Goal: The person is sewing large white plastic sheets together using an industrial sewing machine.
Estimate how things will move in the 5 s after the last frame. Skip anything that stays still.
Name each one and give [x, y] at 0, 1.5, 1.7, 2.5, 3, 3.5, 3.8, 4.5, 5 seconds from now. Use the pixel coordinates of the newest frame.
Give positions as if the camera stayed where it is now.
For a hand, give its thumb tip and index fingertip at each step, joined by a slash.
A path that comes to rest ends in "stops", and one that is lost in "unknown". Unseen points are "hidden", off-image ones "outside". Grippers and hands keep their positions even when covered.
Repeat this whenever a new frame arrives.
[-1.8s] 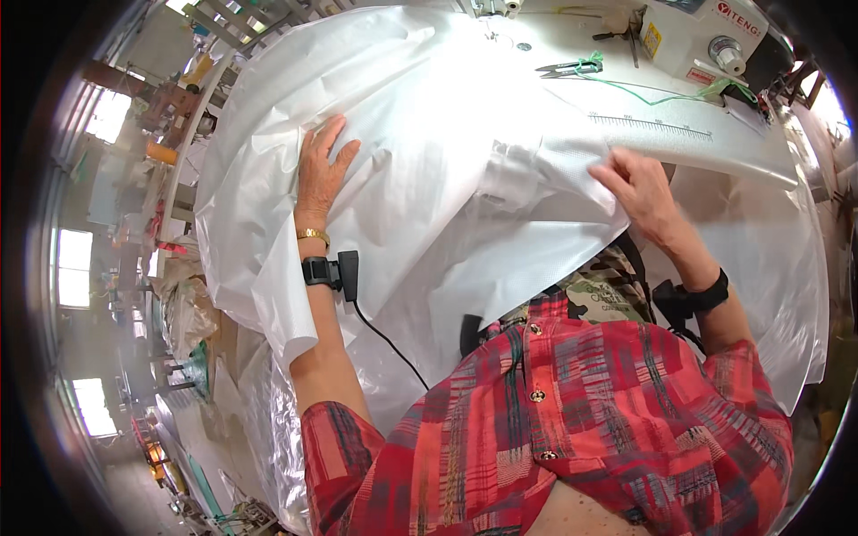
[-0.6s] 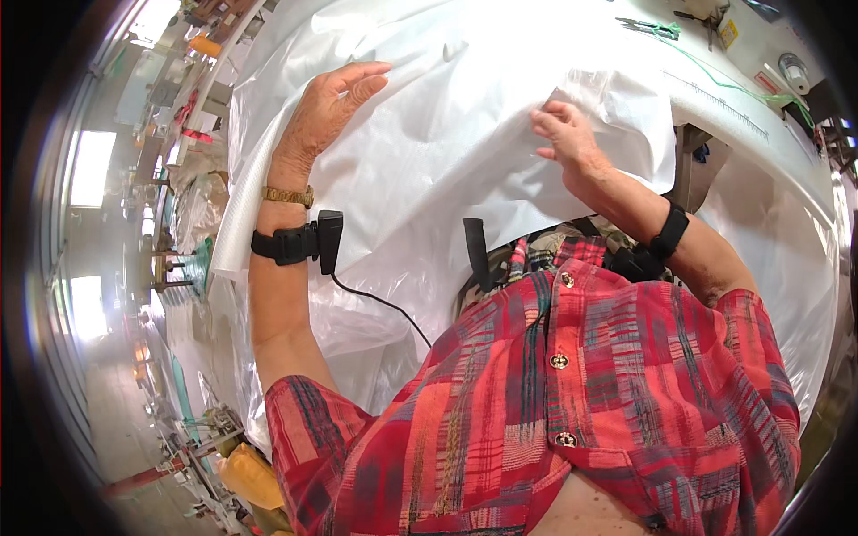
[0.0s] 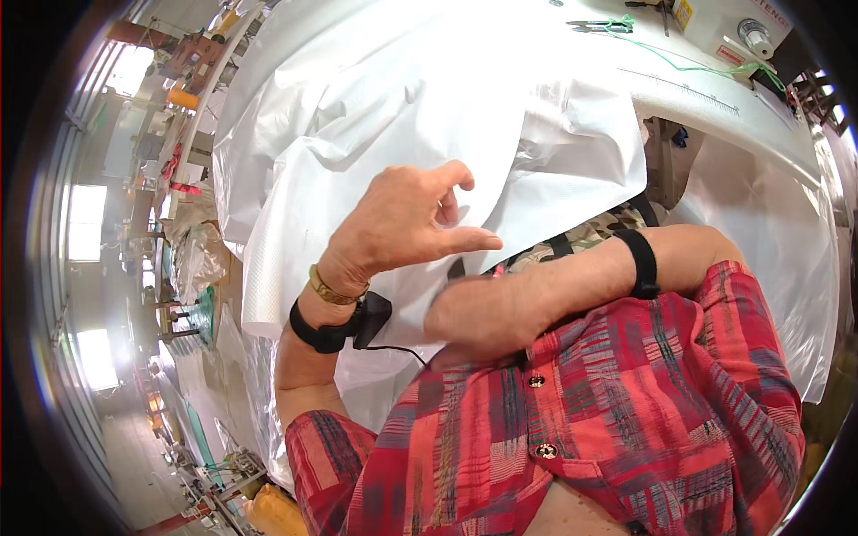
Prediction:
large white plastic sheeting: [402, 141] [377, 132] [381, 125] [382, 155] [401, 140] [398, 144] [380, 134] [374, 141] [342, 104]
left hand: [473, 229]/[463, 194] [379, 150]/[387, 139] [390, 135]/[392, 132] [473, 195]/[466, 202] [488, 204]/[483, 213] [447, 193]/[442, 199] [426, 173]/[419, 178] [486, 197]/[485, 209] [403, 152]/[399, 158]
right hand: [436, 356]/[453, 332] [550, 96]/[544, 86] [542, 71]/[552, 59] [490, 276]/[509, 287] [486, 299]/[498, 287] [622, 217]/[610, 199] [576, 268]/[569, 253] [504, 277]/[504, 264] [397, 186]/[384, 154]

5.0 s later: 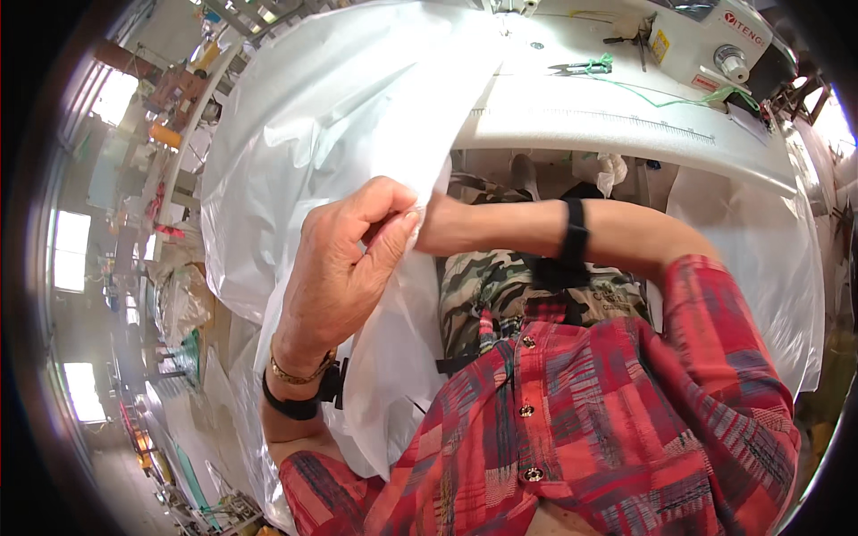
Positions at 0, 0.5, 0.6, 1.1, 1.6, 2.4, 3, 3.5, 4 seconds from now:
large white plastic sheeting: [342, 161] [354, 190] [349, 206] [350, 235] [349, 221] [354, 208] [364, 205] [371, 160] [367, 133]
left hand: [410, 217]/[406, 221] [454, 270]/[454, 270] [454, 269]/[455, 268] [459, 270]/[458, 250] [444, 246]/[441, 237] [435, 252]/[441, 231] [506, 262]/[509, 259] [517, 221]/[502, 226] [520, 120]/[508, 123]
right hand: [394, 239]/[379, 207] [490, 254]/[497, 237] [487, 219]/[493, 202] [480, 234]/[466, 223] [479, 188]/[472, 179] [497, 110]/[494, 87] [500, 84]/[501, 52] [514, 96]/[520, 67] [516, 91]/[515, 69]

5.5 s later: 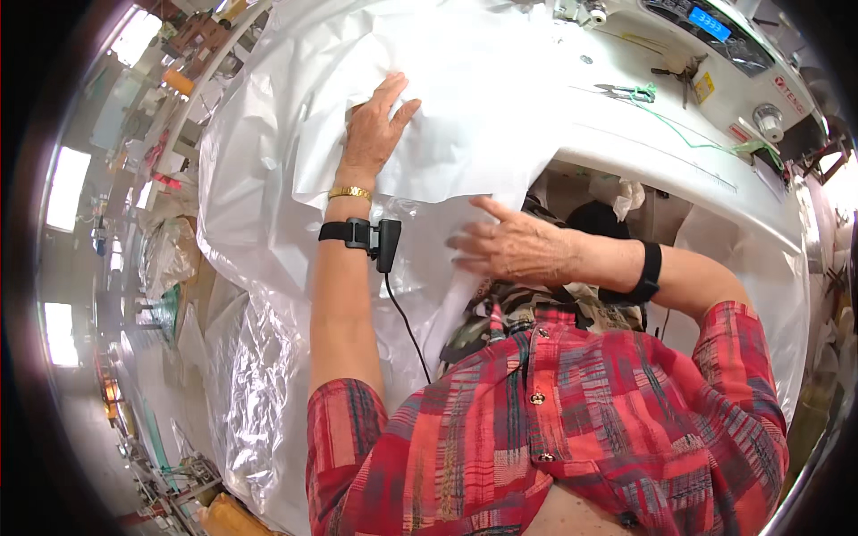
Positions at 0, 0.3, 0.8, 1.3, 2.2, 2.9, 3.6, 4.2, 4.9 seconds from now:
large white plastic sheeting: [375, 154] [396, 135] [439, 143] [435, 125] [451, 147] [453, 141] [432, 152] [415, 148] [415, 80]
left hand: [421, 100]/[403, 79] [417, 102]/[401, 84] [428, 108]/[410, 83] [508, 182]/[541, 143] [528, 210]/[521, 207] [534, 201]/[531, 209] [560, 203]/[552, 214] [542, 200]/[541, 210] [554, 106]/[539, 108]
right hand: [483, 269]/[468, 257] [527, 243]/[503, 232] [586, 252]/[572, 242] [574, 121]/[569, 107] [516, 315]/[536, 311] [515, 314]/[524, 302] [584, 266]/[596, 261] [539, 276]/[555, 272] [443, 214]/[414, 174]

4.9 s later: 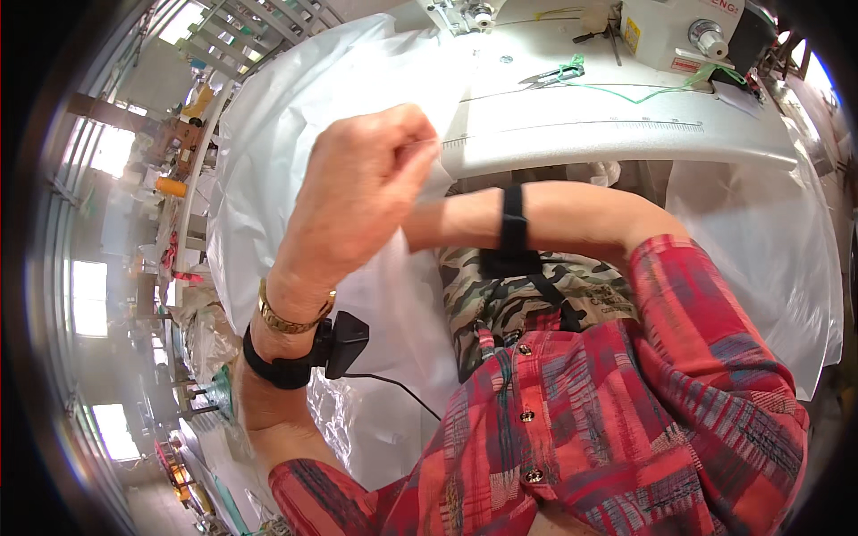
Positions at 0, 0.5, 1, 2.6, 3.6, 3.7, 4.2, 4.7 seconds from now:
large white plastic sheeting: [322, 167] [350, 206] [354, 263] [357, 211] [323, 178] [318, 177] [334, 154] [334, 138]
left hand: [423, 148]/[414, 154] [474, 252]/[467, 257] [473, 257]/[478, 256] [517, 243]/[505, 251] [489, 92]/[486, 96] [484, 84]/[483, 88] [477, 112]/[472, 114] [464, 80]/[456, 86]
right hand: [394, 260]/[366, 232] [501, 281]/[505, 272] [490, 242]/[481, 234] [480, 95]/[491, 71] [496, 88]/[493, 78] [495, 84]/[492, 76] [491, 83]/[486, 84] [487, 87]/[484, 86]

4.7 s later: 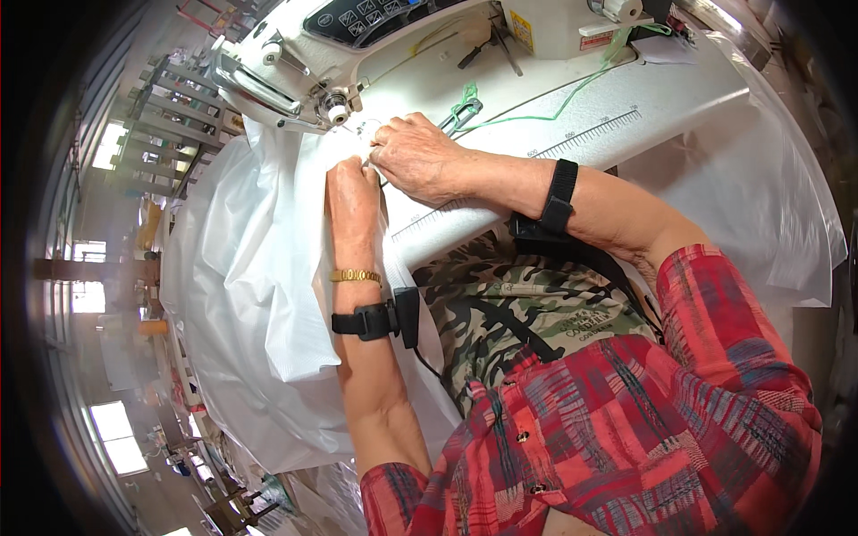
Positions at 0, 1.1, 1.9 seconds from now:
large white plastic sheeting: [275, 275] [275, 286] [324, 364]
left hand: [367, 167]/[362, 174] [371, 174]/[370, 179] [454, 318]/[413, 292]
right hand: [389, 166]/[388, 163] [362, 115]/[365, 114] [437, 290]/[412, 280]

